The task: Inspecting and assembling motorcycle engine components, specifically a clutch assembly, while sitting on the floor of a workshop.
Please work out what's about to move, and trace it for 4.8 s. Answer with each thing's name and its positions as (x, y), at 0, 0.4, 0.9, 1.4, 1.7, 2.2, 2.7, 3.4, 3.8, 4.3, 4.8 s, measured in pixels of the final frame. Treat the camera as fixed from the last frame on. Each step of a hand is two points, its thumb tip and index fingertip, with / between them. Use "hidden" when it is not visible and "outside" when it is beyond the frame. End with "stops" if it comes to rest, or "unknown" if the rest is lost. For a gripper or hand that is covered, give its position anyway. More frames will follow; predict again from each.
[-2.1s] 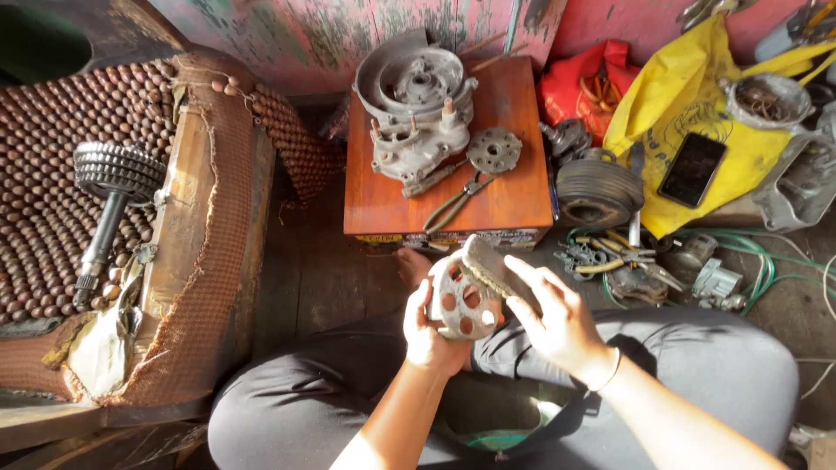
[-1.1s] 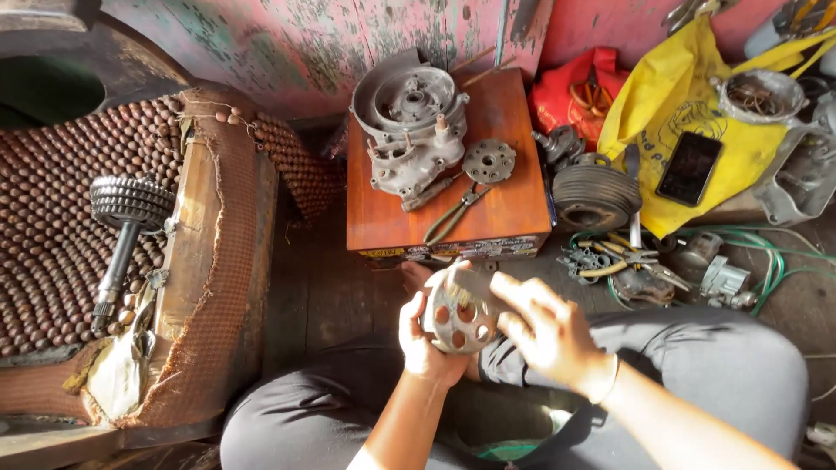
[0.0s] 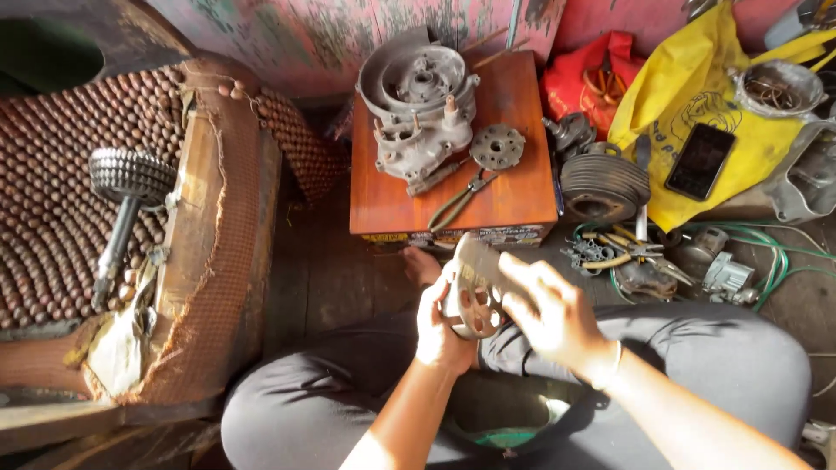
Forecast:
metal clutch basket with large holes: (474, 304) (470, 308) (473, 319) (481, 296) (480, 287) (485, 301) (501, 311) (528, 334) (526, 339) (533, 343) (545, 360)
flat-handled wire brush: (494, 270) (488, 297) (497, 297) (517, 273) (510, 303) (511, 297) (552, 313) (572, 349) (555, 323) (561, 332) (572, 366)
left hand: (451, 282)/(468, 280) (446, 300)/(481, 246) (459, 304)/(488, 255) (490, 303)/(487, 243) (496, 314)/(482, 249) (499, 326)/(485, 252) (523, 340)/(499, 262) (549, 362)/(525, 285) (548, 375)/(527, 292) (555, 381)/(533, 295) (566, 396)/(544, 300)
right hand: (505, 298)/(495, 268) (492, 322)/(483, 285) (502, 324)/(499, 284) (528, 301)/(532, 261) (522, 331)/(519, 285) (525, 326)/(524, 284) (547, 295)/(541, 295) (554, 292)/(549, 273) (546, 275)/(535, 257) (550, 275)/(540, 257) (564, 293)/(543, 274)

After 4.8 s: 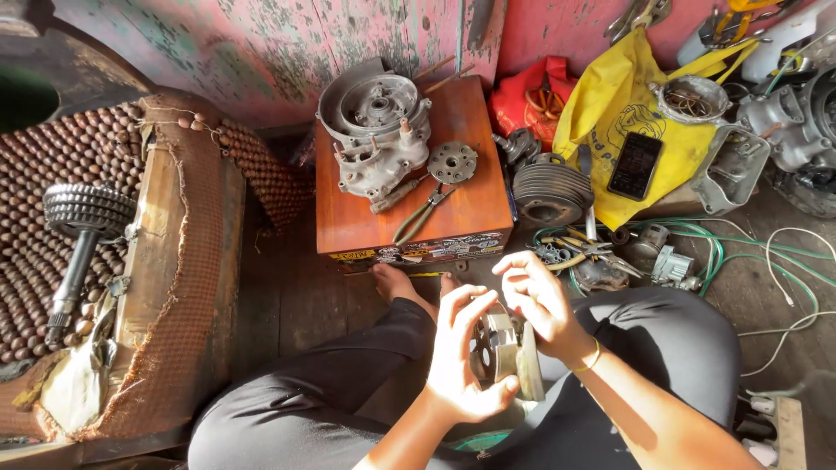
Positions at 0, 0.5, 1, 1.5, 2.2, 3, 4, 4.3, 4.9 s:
metal clutch basket with large holes: (498, 350) (495, 368) (483, 356) (477, 358) (518, 417) (493, 407) (464, 367) (442, 345) (428, 313)
flat-handled wire brush: (529, 359) (525, 360) (512, 339) (504, 344) (546, 402) (521, 387) (491, 364) (489, 322) (491, 313)
left hand: (517, 380)/(494, 296) (510, 403)/(493, 314) (492, 380)/(480, 299) (490, 383)/(472, 300) outside/(524, 349) outside/(500, 339) (443, 381)/(479, 322) (406, 343)/(434, 285) (416, 309)/(436, 270)
right hand: (516, 291)/(497, 275) (521, 305)/(508, 318) (511, 304)/(498, 280) (511, 311)/(497, 287) (555, 355)/(550, 319) (531, 339)/(520, 295) (511, 310)/(504, 266) (499, 286)/(498, 240) (490, 274)/(485, 223)

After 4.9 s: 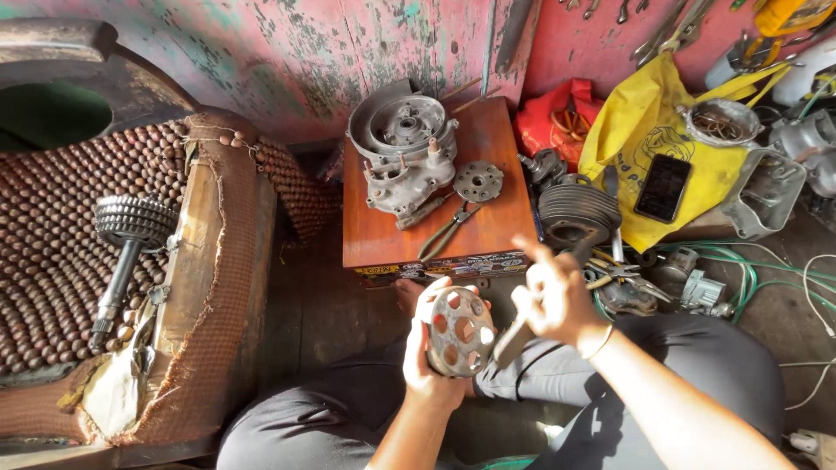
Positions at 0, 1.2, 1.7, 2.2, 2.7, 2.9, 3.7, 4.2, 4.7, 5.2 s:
metal clutch basket with large holes: (458, 332) (484, 340) (484, 341) (486, 350) (471, 360) (468, 364) (460, 338) (469, 320) (470, 329) (464, 320)
flat-handled wire brush: (520, 333) (508, 320) (499, 348) (499, 361) (488, 369) (498, 334) (480, 344) (488, 339) (492, 323) (495, 313)
left hand: (448, 328)/(466, 288) (474, 323)/(485, 293) (486, 332)/(499, 306) (490, 330)/(503, 307) (394, 283)/(401, 284) (399, 291)/(405, 290) (425, 313)/(431, 299) (441, 315)/(459, 276) (444, 318)/(466, 283) (439, 314)/(458, 273)
right hand: (519, 293)/(514, 242) (523, 272)/(519, 232) (513, 292)/(518, 294) (506, 314)/(508, 274) (499, 319)/(504, 275) (513, 294)/(529, 249) (499, 304)/(504, 260) (503, 295)/(513, 252) (509, 288)/(523, 237) (511, 278)/(528, 238)

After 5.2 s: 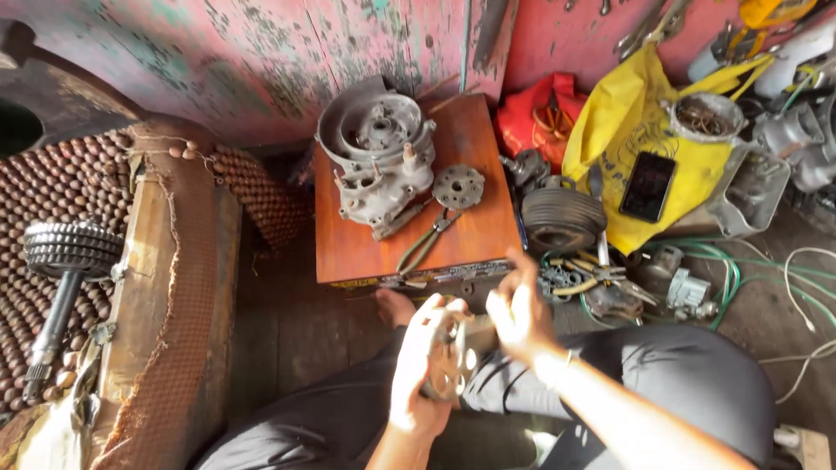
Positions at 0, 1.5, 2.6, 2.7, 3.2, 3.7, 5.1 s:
metal clutch basket with large holes: (445, 355) (420, 335) (428, 350) (428, 346) (427, 342) (423, 345) (429, 338)
flat-handled wire brush: (479, 334) (434, 344) (444, 316) (436, 349) (438, 343) (438, 340) (440, 357)
left hand: (418, 353)/(438, 299) (390, 328)/(408, 286) (396, 346)/(423, 309) (394, 343)/(421, 306) (393, 339)/(418, 304) stops
right hand: (496, 296)/(513, 253) (443, 367)/(438, 330) (457, 337)/(449, 308) (445, 364)/(436, 329) (449, 362)/(437, 334) (444, 355)/(436, 323) (445, 375)/(436, 337)

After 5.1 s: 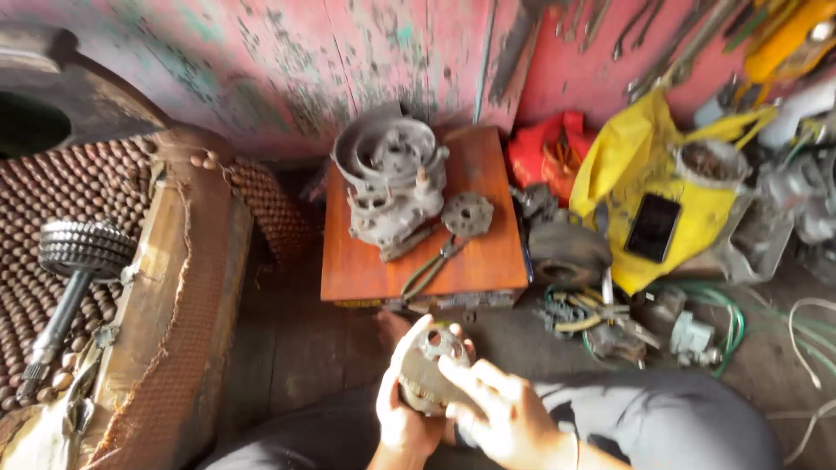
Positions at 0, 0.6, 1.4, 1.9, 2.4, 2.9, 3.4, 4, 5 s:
metal clutch basket with large holes: (435, 367) (436, 371) (442, 370) (439, 371) (427, 374) (443, 442) (465, 393) (468, 402) (461, 394)
flat-handled wire brush: (447, 386) (459, 342) (464, 332) (489, 328) (459, 351) (500, 377) (507, 360) (506, 407) (499, 409)
left hand: (394, 360)/(425, 332) (398, 365)/(434, 334) (409, 354)/(440, 331) (396, 357)/(427, 317) (409, 365)/(433, 307) (409, 457)/(435, 365) (482, 425)/(469, 351) (481, 430)/(468, 365) (474, 418)/(444, 341)
right hand: (451, 406)/(444, 366) (468, 360)/(464, 324) (470, 355)/(470, 315) (490, 347)/(498, 310) (462, 378)/(459, 340) (477, 431)/(478, 384) (497, 395)/(506, 335) (491, 394)/(489, 368) (488, 414)/(490, 378)

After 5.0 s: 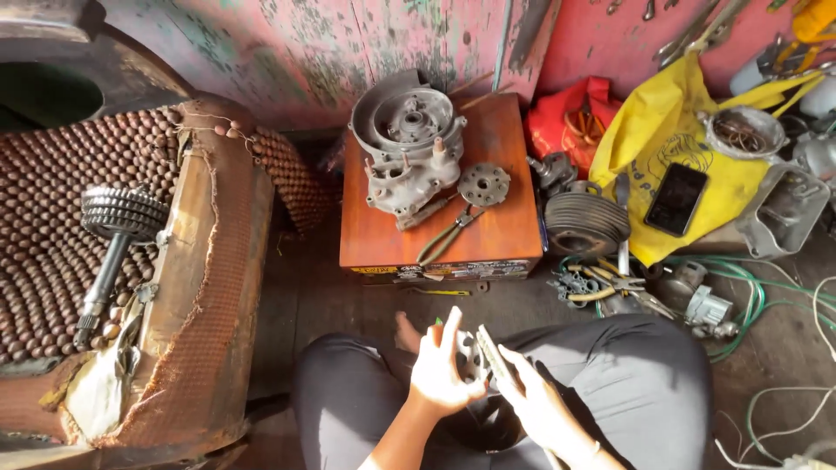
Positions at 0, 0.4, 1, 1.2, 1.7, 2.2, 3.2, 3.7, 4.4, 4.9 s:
metal clutch basket with large holes: (470, 360) (490, 381) (468, 373) (469, 373) (465, 361) (451, 362) (424, 336) (428, 338) (443, 345) (454, 351)
flat-handled wire brush: (507, 376) (508, 365) (484, 359) (492, 359) (488, 380) (478, 356) (499, 239) (497, 250) stops
round perforated clutch plate: (483, 184) (483, 184) (483, 184) (483, 184) (483, 184) (483, 184) (483, 184) (480, 193) (489, 191) (549, 328)
left hand: (482, 383)/(455, 310) (510, 415)/(485, 352) (459, 340)/(488, 346) (466, 354)/(482, 348) (459, 349)/(473, 345) (418, 331)/(462, 333) (401, 322)/(431, 318) (429, 327)/(422, 313) (438, 327)/(429, 336) (443, 347)/(451, 321)
right hand: (495, 379)/(498, 346) (501, 365)/(502, 335) (493, 388)/(486, 354) (503, 384)/(491, 343) (490, 398)/(487, 355) (487, 377)/(485, 343) (507, 233)/(547, 211) (486, 192)/(495, 160) (497, 193)/(503, 183) (555, 328)/(569, 298)

